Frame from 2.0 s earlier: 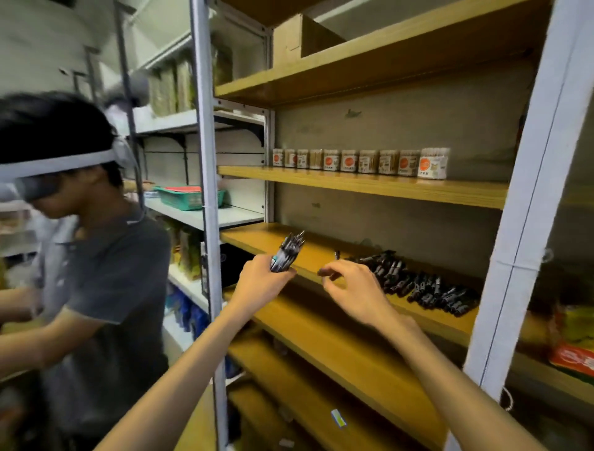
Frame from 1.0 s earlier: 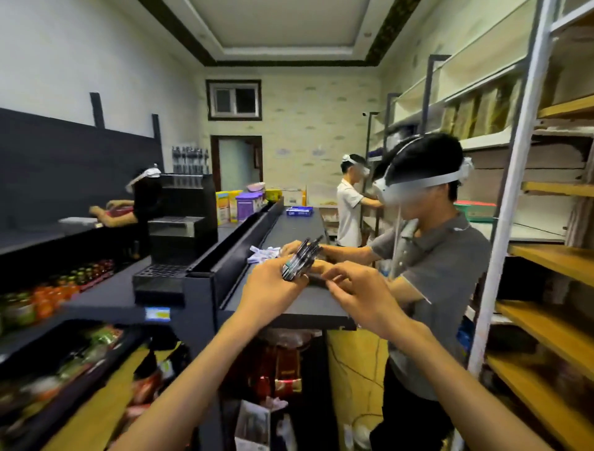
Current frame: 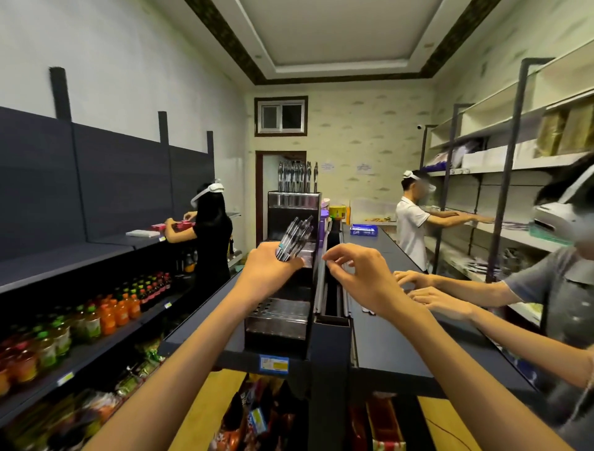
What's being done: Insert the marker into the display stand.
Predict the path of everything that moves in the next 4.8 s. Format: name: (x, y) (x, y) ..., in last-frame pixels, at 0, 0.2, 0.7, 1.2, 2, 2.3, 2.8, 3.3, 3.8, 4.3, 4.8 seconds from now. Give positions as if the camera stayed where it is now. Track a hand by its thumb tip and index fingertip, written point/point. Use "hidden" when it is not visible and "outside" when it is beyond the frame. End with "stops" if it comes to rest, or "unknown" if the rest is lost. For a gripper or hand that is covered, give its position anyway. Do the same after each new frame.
bunch of black markers: (293, 240) (291, 231) (286, 218) (278, 210) (259, 202) (253, 200) (254, 202) (260, 200) (255, 195) (243, 197) (240, 197)
left hand: (301, 258)/(287, 268) (300, 251)/(290, 254) (296, 233)/(287, 237) (286, 224)/(281, 230) (267, 214)/(258, 216) (261, 212)/(250, 216) (261, 213)/(253, 218) (268, 215)/(262, 216) (267, 208)/(262, 211) (253, 197)/(246, 213) (247, 206)/(241, 214)
right hand: (328, 263)/(323, 257) (318, 251)/(314, 246) (300, 214)/(296, 213) (285, 199)/(282, 204) (322, 145)/(323, 145) (319, 156)/(319, 155) (311, 186)/(317, 187) (266, 196)/(267, 196) (257, 193)/(263, 198) (290, 149)/(296, 150) (278, 158)/(283, 157)

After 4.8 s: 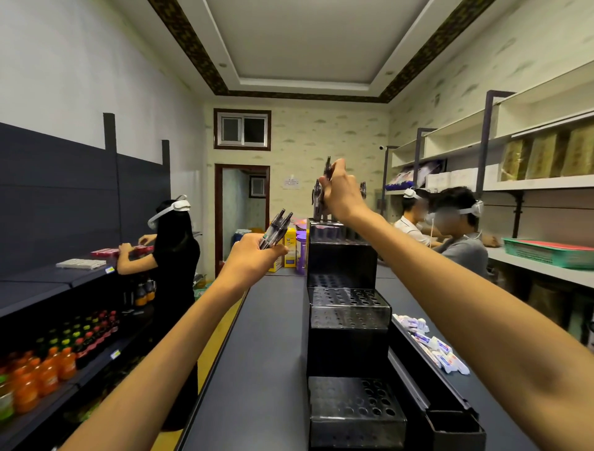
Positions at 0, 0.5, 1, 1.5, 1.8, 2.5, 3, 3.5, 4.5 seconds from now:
bunch of black markers: (276, 230) (277, 236) (294, 234) (304, 225) (297, 234) (293, 237) (290, 239) (301, 232) (305, 241)
black marker: (324, 186) (317, 199) (321, 197) (321, 197) hidden hidden hidden hidden hidden
left hand: (286, 243)/(277, 254) (288, 248)/(280, 259) (302, 253)/(299, 256) (316, 242)/(314, 245) (304, 252)/(298, 259) (297, 252)/(290, 263) (295, 256)/(287, 268) (309, 249)/(301, 264) (314, 253)/(300, 270)
right hand: (323, 177)/(329, 175) (312, 204)/(324, 213) (321, 219)/(319, 225) (310, 222)/(311, 233) (346, 180)/(347, 188) (336, 175)/(341, 174) (323, 210)/(332, 213) (321, 232)/(316, 228) (343, 195)/(342, 195)

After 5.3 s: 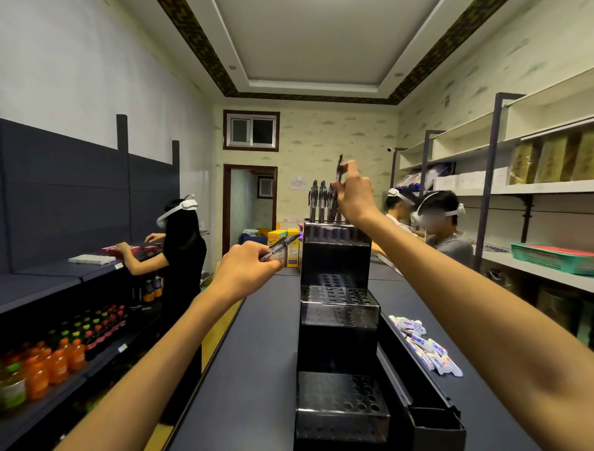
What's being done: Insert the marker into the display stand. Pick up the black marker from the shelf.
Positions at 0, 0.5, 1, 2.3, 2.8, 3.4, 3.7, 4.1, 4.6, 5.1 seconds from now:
black marker: (337, 186) (333, 190) (332, 201) (332, 201) hidden hidden hidden hidden hidden hidden
black marker: (278, 247) (283, 248) (290, 249) (356, 180) (341, 199) (342, 201) hidden hidden hidden hidden
left hand: (281, 258)/(270, 272) (288, 260)/(278, 273) (292, 261)/(285, 272) (303, 264)/(296, 264) (301, 265)/(294, 264) (308, 262)/(305, 263) (341, 270)/(342, 256) (453, 312)/(454, 291) outside unknown
right hand: (339, 184)/(343, 173) (332, 190)/(337, 194) (339, 210)/(338, 211) (359, 166)/(365, 166) (338, 196)/(346, 197) (348, 219)/(349, 218) (370, 245)/(371, 237) (486, 301)/(480, 284) outside unknown

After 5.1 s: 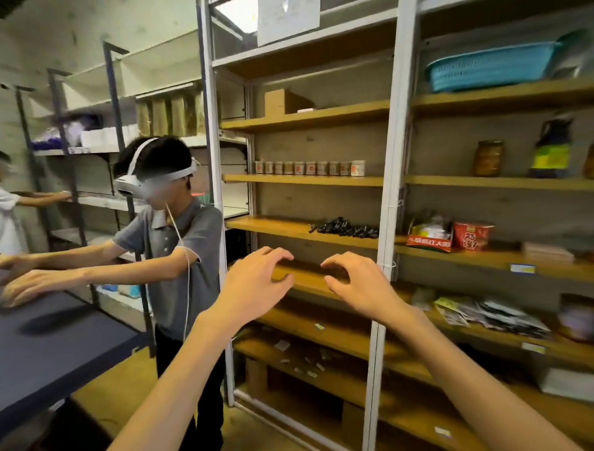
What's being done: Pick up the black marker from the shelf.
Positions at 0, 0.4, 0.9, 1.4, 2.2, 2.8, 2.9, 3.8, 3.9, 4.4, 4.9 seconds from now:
left hand: (294, 270)/(295, 254) (324, 256)/(324, 244) (320, 239)/(319, 231) (320, 230)/(319, 226) (317, 226)/(309, 227) (315, 224)/(307, 224) (315, 225)/(307, 226) (321, 220)/(310, 229) (324, 221)/(312, 228) (320, 226)/(310, 228) (320, 225)/(315, 226)
right hand: (323, 276)/(318, 264) (353, 267)/(350, 256) (344, 244)/(342, 237) (344, 230)/(342, 225) (340, 218)/(338, 216) (344, 216)/(342, 214) stops

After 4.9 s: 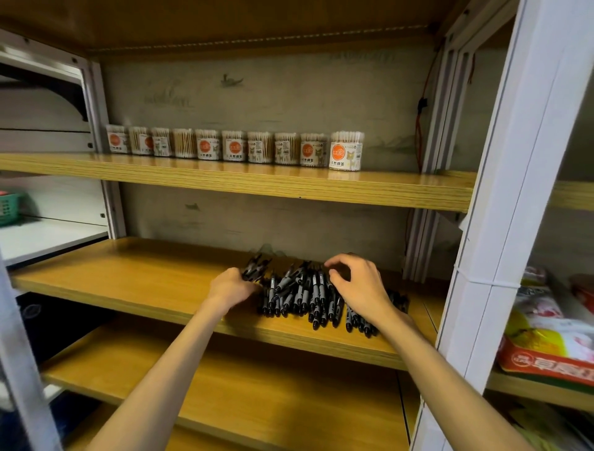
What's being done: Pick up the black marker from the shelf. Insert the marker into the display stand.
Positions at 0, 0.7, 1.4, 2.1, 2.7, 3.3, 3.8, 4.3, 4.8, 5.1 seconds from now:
bunch of black markers: (254, 269) (246, 276) (230, 245) (232, 243) (242, 254) (226, 259) (138, 380) hidden hidden hidden
left hand: (261, 283)/(249, 287) (252, 281)/(227, 286) (240, 256)/(244, 263) (256, 249)/(250, 255) (258, 268)/(253, 275) (240, 278)/(229, 286) (167, 407)/(143, 435) unknown
right hand: (331, 269)/(323, 262) (331, 271)/(324, 266) (328, 270)/(321, 265) (317, 263)/(313, 261) (311, 264)/(309, 268) (288, 275)/(284, 274) (240, 409)/(234, 389) unknown

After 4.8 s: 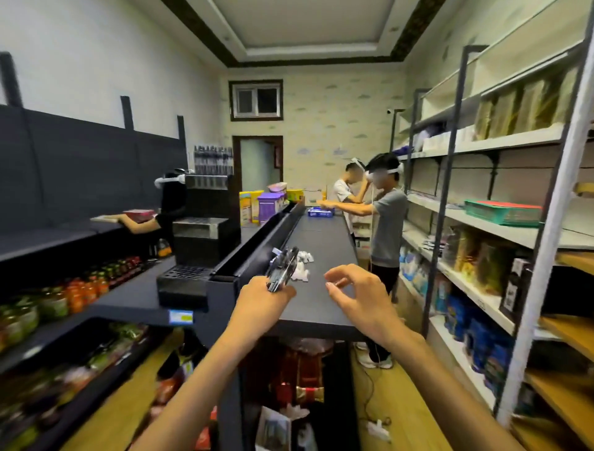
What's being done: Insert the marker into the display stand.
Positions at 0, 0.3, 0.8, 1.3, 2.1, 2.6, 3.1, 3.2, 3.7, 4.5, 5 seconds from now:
bunch of black markers: (282, 270) (195, 263) (151, 237) (162, 208) (162, 193) (160, 189) (162, 190) (163, 191) (166, 185) (162, 185) (161, 189)
black marker: hidden hidden hidden hidden (202, 163) (210, 150) (212, 157) (213, 160) (200, 158) stops
black marker: hidden hidden hidden hidden hidden hidden hidden hidden hidden (214, 165) (229, 152)
left hand: (293, 289)/(283, 302) (208, 275)/(195, 297) (165, 247)/(162, 261) (171, 213)/(175, 226) (172, 200)/(160, 211) (169, 196)/(158, 205) (171, 197)/(162, 206) (172, 197)/(163, 205) (178, 196)/(169, 199) (174, 190)/(165, 202) (171, 198)/(162, 204)
right hand: (327, 286)/(324, 280) (235, 277)/(232, 272) (180, 243)/(178, 239) (175, 211)/(173, 210) (210, 155)/(211, 158) (215, 146)/(219, 142) (214, 161)/(221, 167) (214, 164)/(222, 168) (194, 173)/(191, 174) (217, 155)/(219, 160) (229, 145)/(235, 141)

